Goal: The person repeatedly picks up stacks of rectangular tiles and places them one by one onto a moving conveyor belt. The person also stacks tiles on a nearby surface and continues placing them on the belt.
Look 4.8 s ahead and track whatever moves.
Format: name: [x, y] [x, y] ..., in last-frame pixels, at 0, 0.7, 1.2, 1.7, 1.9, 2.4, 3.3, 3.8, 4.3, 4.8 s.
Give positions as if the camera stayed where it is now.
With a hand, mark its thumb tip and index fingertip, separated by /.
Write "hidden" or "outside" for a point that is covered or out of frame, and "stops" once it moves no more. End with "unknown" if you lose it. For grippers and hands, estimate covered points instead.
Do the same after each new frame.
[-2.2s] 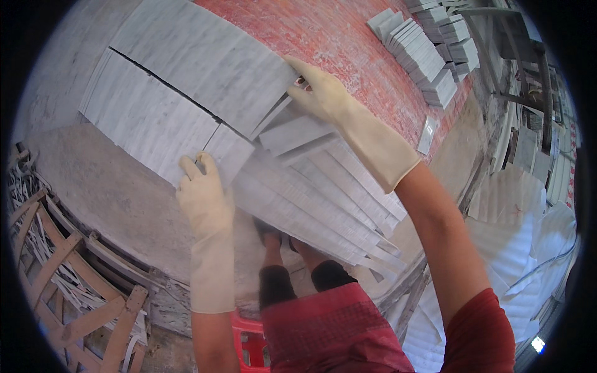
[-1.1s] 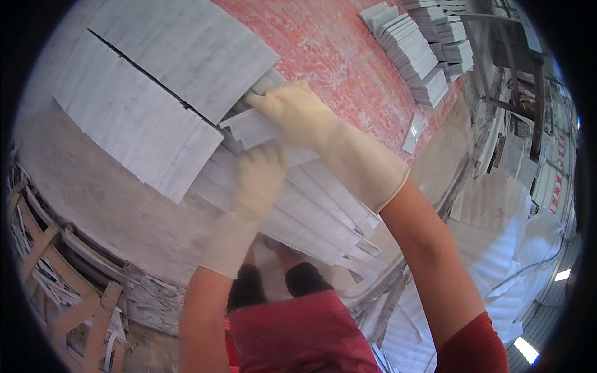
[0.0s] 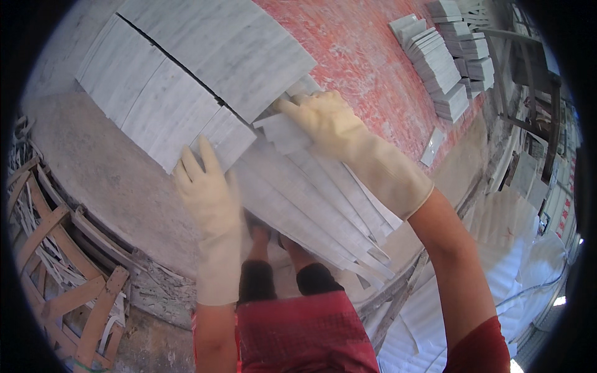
small stack of marble tiles: [285, 131] [284, 128] [346, 196] hidden hidden hidden hidden hidden hidden hidden
thick stack of marble tiles: [227, 142] [234, 140] [230, 163] [227, 179] [258, 301] outside hidden outside [492, 358] [541, 297]
left hand: [226, 171]/[200, 136] [224, 169]/[195, 129] [239, 185]/[199, 150] [240, 209]/[203, 176] [257, 276]/[233, 241] outside outside outside/[445, 370] [478, 350]/[479, 328] [529, 288]/[525, 272]
right hand: [307, 133]/[280, 100] [305, 135]/[285, 109] [343, 220]/[356, 191] [360, 318]/[364, 311] [351, 307]/[354, 302] [362, 315]/[362, 301] [338, 351]/[337, 341] [374, 338]/[370, 330] [416, 314]/[411, 308] [441, 292]/[435, 290]

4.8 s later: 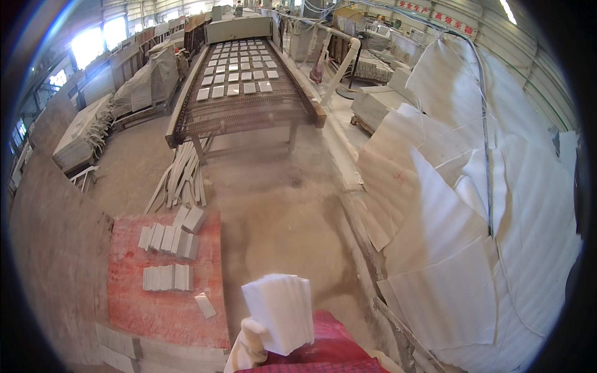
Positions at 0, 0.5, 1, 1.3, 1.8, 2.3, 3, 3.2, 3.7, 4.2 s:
small stack of marble tiles: hidden [374, 264] [329, 175] [273, 135] [238, 117] [242, 118] [239, 104] stops
thick stack of marble tiles: [280, 311] [273, 215] [261, 176] [240, 140] [221, 141] [213, 133] [228, 115] [228, 119] [224, 129] [225, 127]
white marble tile: hidden hidden hidden hidden hidden hidden hidden [247, 99] [278, 89] [281, 92]
left hand: [258, 327]/[283, 300] [264, 227]/[265, 208] [255, 181]/[255, 175] [234, 142]/[237, 141] [213, 140]/[217, 145] [205, 130]/[211, 138] [221, 112]/[230, 119] [223, 116]/[231, 125] [221, 121]/[227, 133] [224, 118]/[229, 132]
right hand: [362, 345]/[363, 345] [376, 275]/[379, 264] [328, 180]/[330, 170] [270, 133]/[271, 133] [234, 110]/[240, 117] [239, 113]/[250, 117] [238, 105]/[239, 114] [254, 100]/[256, 107] [280, 89]/[283, 93] [287, 93]/[289, 95]

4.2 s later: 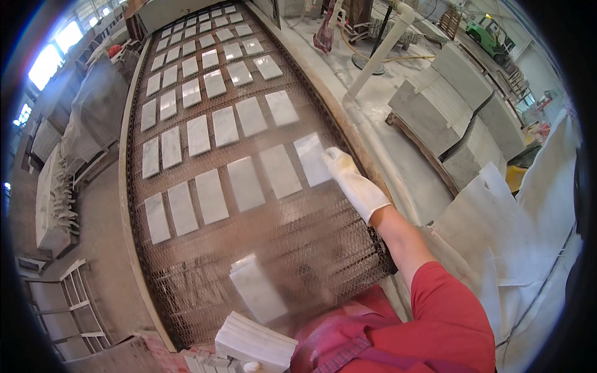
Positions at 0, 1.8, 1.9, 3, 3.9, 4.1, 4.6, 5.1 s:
thick stack of marble tiles: [255, 343] [238, 370] [239, 370] [241, 362] [255, 345] [257, 343] [272, 334] [285, 324]
white marble tile: hidden [193, 277] [194, 277] [210, 280] stops
white marble tile: hidden [197, 269] [199, 267] [255, 283] [299, 240] [304, 239] stops
left hand: [250, 349]/[255, 320] outside/[235, 358] outside/[236, 358] outside/[239, 349] [252, 358]/[258, 331] [255, 356]/[259, 329] [273, 353]/[279, 311] [281, 321]/[287, 312]
right hand: [323, 155]/[326, 151] [189, 288]/[199, 282] [191, 287]/[200, 281] [253, 292]/[260, 282] [301, 243]/[301, 241] [306, 242]/[307, 237] [282, 340]/[278, 333] [333, 270]/[332, 268]

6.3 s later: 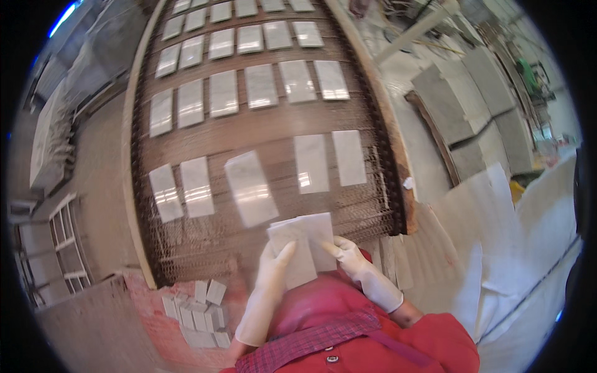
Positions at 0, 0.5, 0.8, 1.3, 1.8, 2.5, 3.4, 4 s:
thick stack of marble tiles: [300, 247] [293, 255] [280, 258] [283, 258] [282, 256] [277, 257] [240, 266] [243, 255]
left hand: [292, 245]/[287, 235] [289, 248]/[270, 236] [259, 244]/[259, 233] [187, 204]/[172, 195] [215, 199]/[205, 186] [233, 236]/[236, 228] [190, 271]/[197, 273] [240, 278]/[220, 269]
right hand: [324, 244]/[317, 240] [308, 259]/[295, 246] [289, 260]/[281, 239] [293, 260]/[283, 242] [292, 258]/[282, 241] [285, 257]/[282, 244] [240, 267]/[245, 259] [242, 261]/[244, 253]

